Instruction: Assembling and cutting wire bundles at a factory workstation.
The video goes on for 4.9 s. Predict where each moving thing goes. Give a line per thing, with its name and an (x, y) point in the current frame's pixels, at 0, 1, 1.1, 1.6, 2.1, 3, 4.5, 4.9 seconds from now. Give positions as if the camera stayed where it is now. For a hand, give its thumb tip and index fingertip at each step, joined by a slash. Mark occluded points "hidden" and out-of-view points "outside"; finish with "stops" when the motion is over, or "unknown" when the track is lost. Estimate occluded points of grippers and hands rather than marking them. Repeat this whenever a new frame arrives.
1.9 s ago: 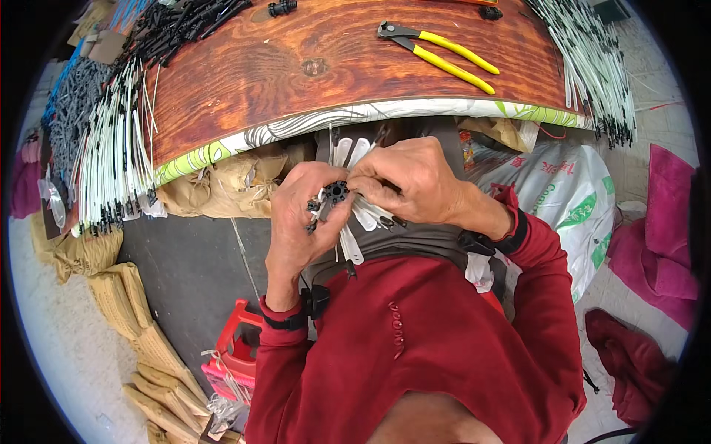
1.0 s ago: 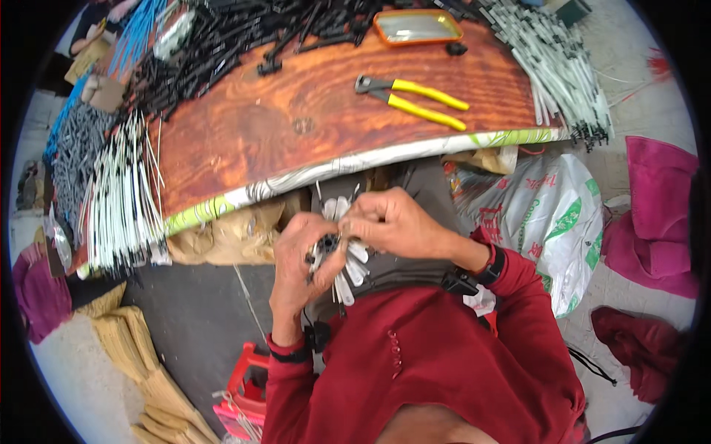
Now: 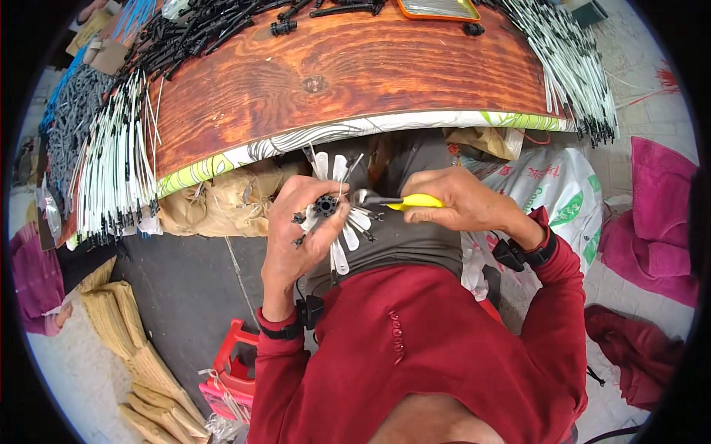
yellow-handled cutting pliers: (404, 202) (397, 196) (397, 195) (401, 199) (381, 192) (381, 189) (373, 209) (387, 210)
white rib assembly with black hub: (329, 208) (337, 208) (339, 208) (341, 218) (322, 203) (321, 198) (312, 223) (320, 228)
left hand: (342, 207)/(339, 188) (348, 216)/(354, 188) (349, 217)/(355, 189) (352, 226)/(362, 195) (337, 213)/(334, 182) (342, 215)/(324, 182) (330, 235)/(321, 205) (341, 236)/(328, 207)
right hand: (413, 223)/(408, 207) (424, 206)/(404, 196) (420, 207)/(403, 194) (407, 218)/(416, 199) (379, 210)/(389, 194) (381, 204)/(395, 190) (367, 229)/(373, 213) (381, 232)/(398, 214)

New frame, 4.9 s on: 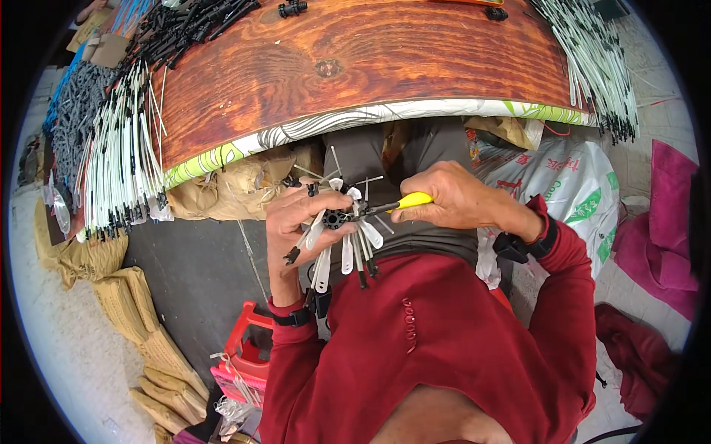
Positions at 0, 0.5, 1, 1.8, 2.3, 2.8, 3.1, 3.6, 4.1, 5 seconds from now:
yellow-handled cutting pliers: (404, 202) (406, 216) (414, 219) (407, 217) (414, 196) (409, 216) (405, 201) (414, 196) (406, 215) (423, 208)
left hand: (356, 229)/(343, 200) (347, 227)/(344, 203) (352, 233)/(349, 202) (349, 231)/(344, 197) (352, 230)/(351, 193) (347, 231)/(344, 197) (344, 221)/(340, 187) (350, 233)/(347, 192) (347, 243)/(341, 201) (357, 229)/(351, 186)
right hand: (398, 225)/(415, 205) (420, 245)/(418, 216) (440, 246)/(431, 232) (431, 238)/(422, 215) (443, 207)/(439, 153) (435, 232)/(425, 196) (427, 223)/(425, 170) (435, 221)/(418, 179) (421, 215)/(417, 236) (446, 218)/(430, 221)

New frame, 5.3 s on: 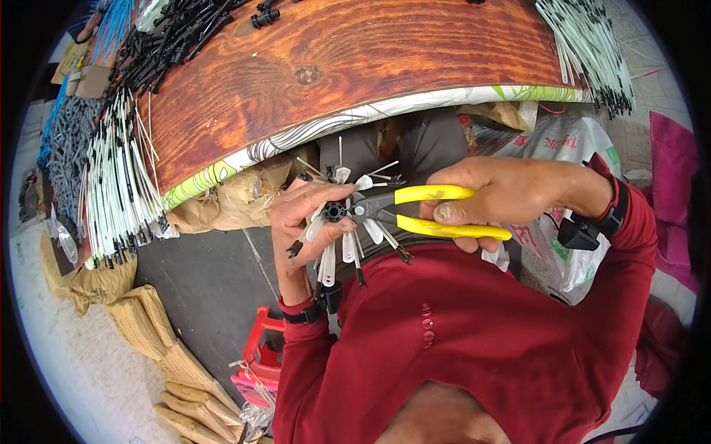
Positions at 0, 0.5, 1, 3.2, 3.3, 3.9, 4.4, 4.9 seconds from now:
yellow-handled cutting pliers: (422, 211) (411, 209) (405, 197) (404, 31) (404, 33) (406, 27) (403, 26) (418, 26)
left hand: (359, 228)/(349, 187) (349, 223)/(342, 188) (349, 216)/(345, 179) (104, 243)/(107, 234) (104, 246)/(107, 237) (113, 235)/(114, 230) (118, 249)/(112, 239) (302, 238)/(308, 235)
right hand: (437, 220)/(435, 225) (429, 216)/(438, 221) (435, 211)/(430, 194) (414, 58)/(426, 23) (411, 59)/(424, 23) (409, 51)/(428, 24) (409, 46)/(429, 23) (464, 116)/(474, 95)

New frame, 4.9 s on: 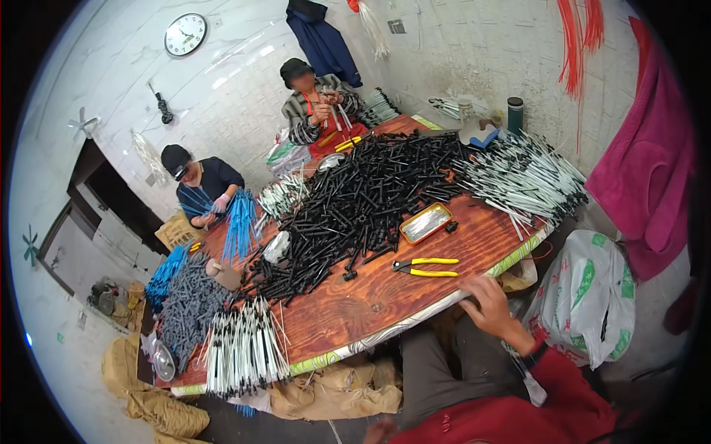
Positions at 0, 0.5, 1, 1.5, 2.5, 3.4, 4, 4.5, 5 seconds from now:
left hand: (388, 415)/(393, 415) (381, 424)/(386, 423) (376, 424)/(381, 422) (418, 430)/(422, 426) (410, 397)/(413, 394) (393, 419)/(394, 421) (385, 403)/(389, 404) (407, 346)/(409, 341) (427, 330)/(432, 325)
right hand: (472, 303)/(473, 289) (526, 406)/(530, 402) (516, 386)/(517, 382) (525, 333)/(522, 329) (509, 310)/(502, 312) (509, 391)/(507, 388) (507, 404)/(504, 399) (540, 247)/(540, 240) (533, 221)/(535, 219)

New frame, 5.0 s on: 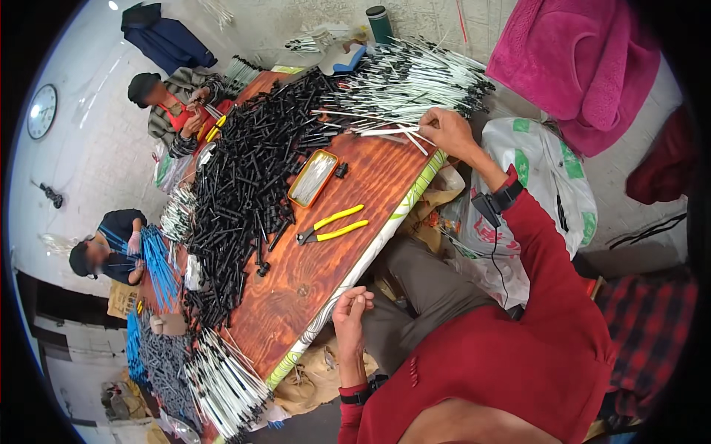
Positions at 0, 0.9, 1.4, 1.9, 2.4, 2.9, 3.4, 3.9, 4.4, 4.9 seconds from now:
bunch of white ribs with black joints: (383, 131) (311, 255) (298, 276) (317, 275) (331, 275) stops
left hand: (361, 296)/(363, 288) (293, 258)/(294, 245) (265, 291)/(263, 273) (287, 274)/(275, 259) (290, 269)/(295, 258) (300, 267)/(306, 256) (297, 271)/(301, 260) (303, 272)/(302, 258) (303, 270)/(302, 256) (300, 275)/(296, 260)
right hand: (426, 131)/(427, 127) (383, 255)/(383, 252) (377, 289)/(381, 282) (386, 294)/(391, 297) (445, 120)/(447, 117) (427, 137)/(430, 133) (413, 150)/(415, 141) (439, 120)/(448, 117) (417, 118)/(428, 113) (424, 120)/(432, 114)

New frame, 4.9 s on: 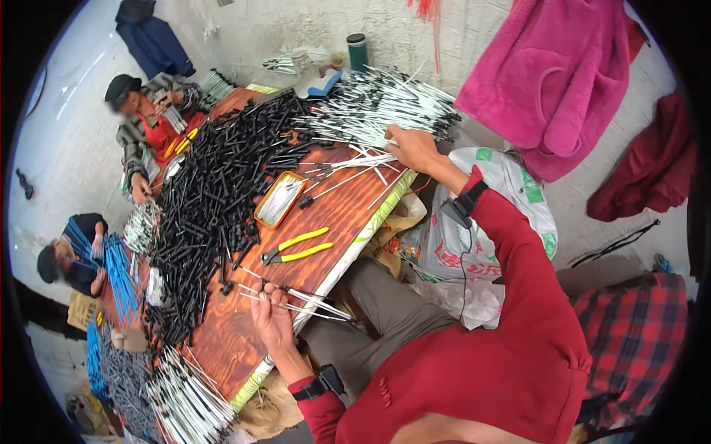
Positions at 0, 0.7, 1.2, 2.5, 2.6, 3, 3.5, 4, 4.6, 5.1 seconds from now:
bunch of white ribs with black joints: (295, 299) (292, 298) (291, 298) (291, 299) (290, 299) (293, 298) (301, 291) (264, 307) (259, 308) (261, 317)
bunch of white ribs with black joints: hidden hidden hidden (325, 116) (315, 87) (370, 157) (309, 274) (273, 264) (285, 302) (290, 276)
left hand: (263, 294)/(258, 279) (259, 296)/(255, 281) (259, 297)/(255, 281) (262, 300)/(255, 284) (263, 300)/(255, 285) (261, 296)/(256, 284) (262, 289)/(255, 274) (229, 308)/(225, 295) (221, 311)/(219, 297) (220, 311)/(221, 297)
right hand: (388, 146)/(396, 140) (439, 132)/(443, 129) (412, 168)/(411, 163) (362, 139)/(366, 136) (362, 134)/(367, 133) (409, 113)/(412, 117) (357, 223)/(352, 224) (348, 278)/(352, 280) (354, 303)/(362, 304) (357, 294)/(363, 283)

